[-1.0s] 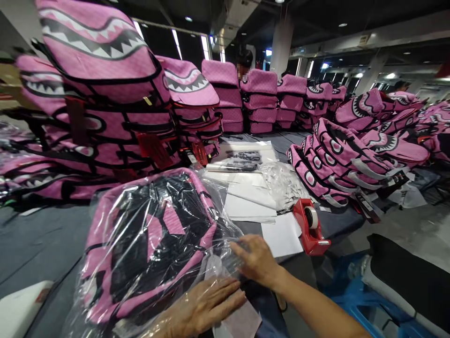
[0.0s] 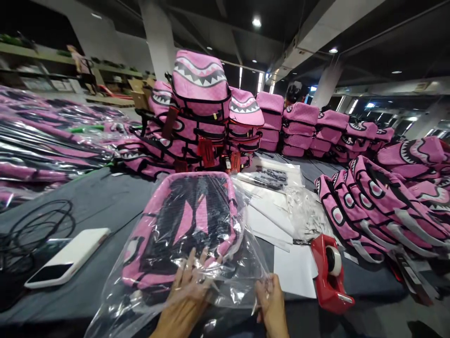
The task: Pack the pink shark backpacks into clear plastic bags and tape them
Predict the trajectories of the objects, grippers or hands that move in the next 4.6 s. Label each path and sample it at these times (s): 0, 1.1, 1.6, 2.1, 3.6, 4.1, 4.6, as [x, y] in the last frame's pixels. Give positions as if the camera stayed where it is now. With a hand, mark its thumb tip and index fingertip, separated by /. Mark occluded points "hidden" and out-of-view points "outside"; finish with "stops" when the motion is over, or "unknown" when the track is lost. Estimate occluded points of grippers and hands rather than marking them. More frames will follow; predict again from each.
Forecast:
pink shark backpack: [186, 230] [201, 222] stops
clear plastic bag: [184, 253] [194, 259] [187, 258] [199, 258] [186, 259] [195, 256] [198, 240]
left hand: [208, 276]/[224, 255] outside unknown
right hand: [257, 277]/[260, 282] [281, 286]/[285, 290] [290, 319]/[289, 322] [265, 275]/[270, 288] [273, 268]/[273, 279] [280, 295]/[272, 291] [272, 249]/[270, 254]

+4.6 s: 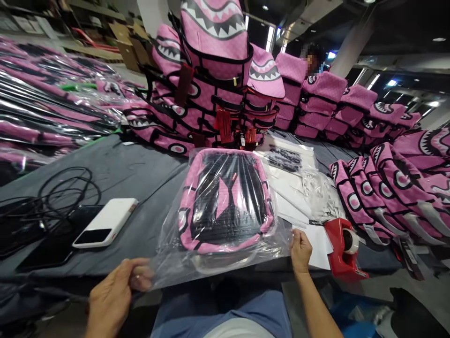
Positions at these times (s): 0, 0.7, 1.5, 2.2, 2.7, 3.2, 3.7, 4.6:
right hand: [297, 230]/[291, 233] [299, 231]/[292, 234] [362, 262]/[363, 269] [368, 284]/[367, 297] [248, 245]/[255, 247] [248, 225]/[249, 216] [244, 271]/[231, 245] unknown

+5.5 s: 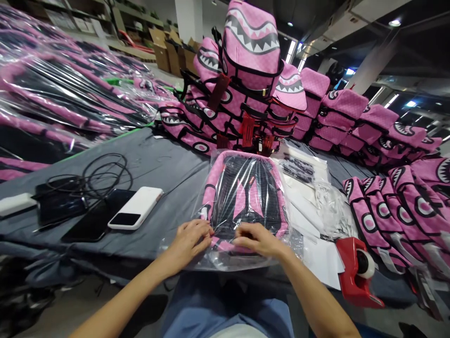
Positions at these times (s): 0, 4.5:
right hand: [232, 246]/[244, 245] [248, 224]/[247, 223]

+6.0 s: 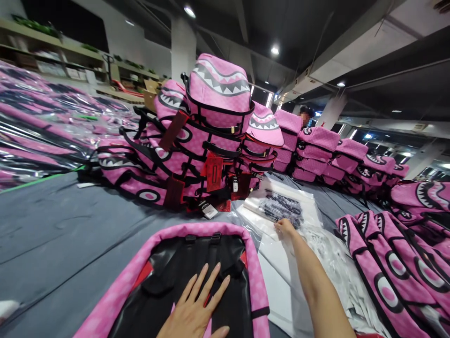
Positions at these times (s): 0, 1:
pink shark backpack: [184, 286] outside
left hand: [227, 324]/[231, 278] [213, 307]/[232, 296]

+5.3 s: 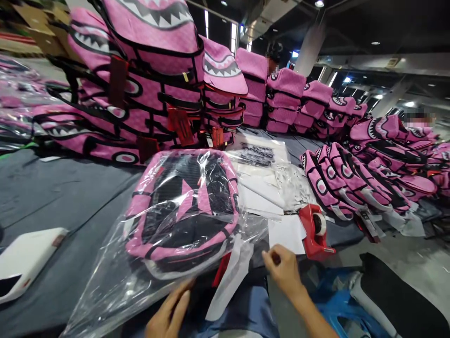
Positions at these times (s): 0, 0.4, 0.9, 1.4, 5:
clear plastic bag: hidden [178, 230] [178, 230] [178, 230] [187, 241]
right hand: [263, 250]/[268, 260] [254, 285]/[243, 273] [247, 302]/[254, 258] [258, 292]/[246, 278] [291, 260]/[289, 265]

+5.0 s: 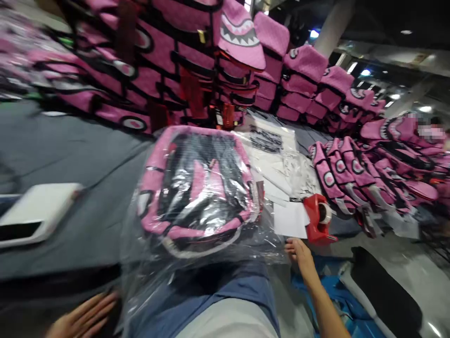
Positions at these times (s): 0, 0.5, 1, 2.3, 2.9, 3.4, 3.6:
clear plastic bag: [197, 214] [211, 219] [200, 217] [199, 203] [196, 203] stops
right hand: [294, 243]/[290, 247] [282, 230]/[284, 235] [284, 240]/[287, 238] [286, 216]/[282, 219] stops

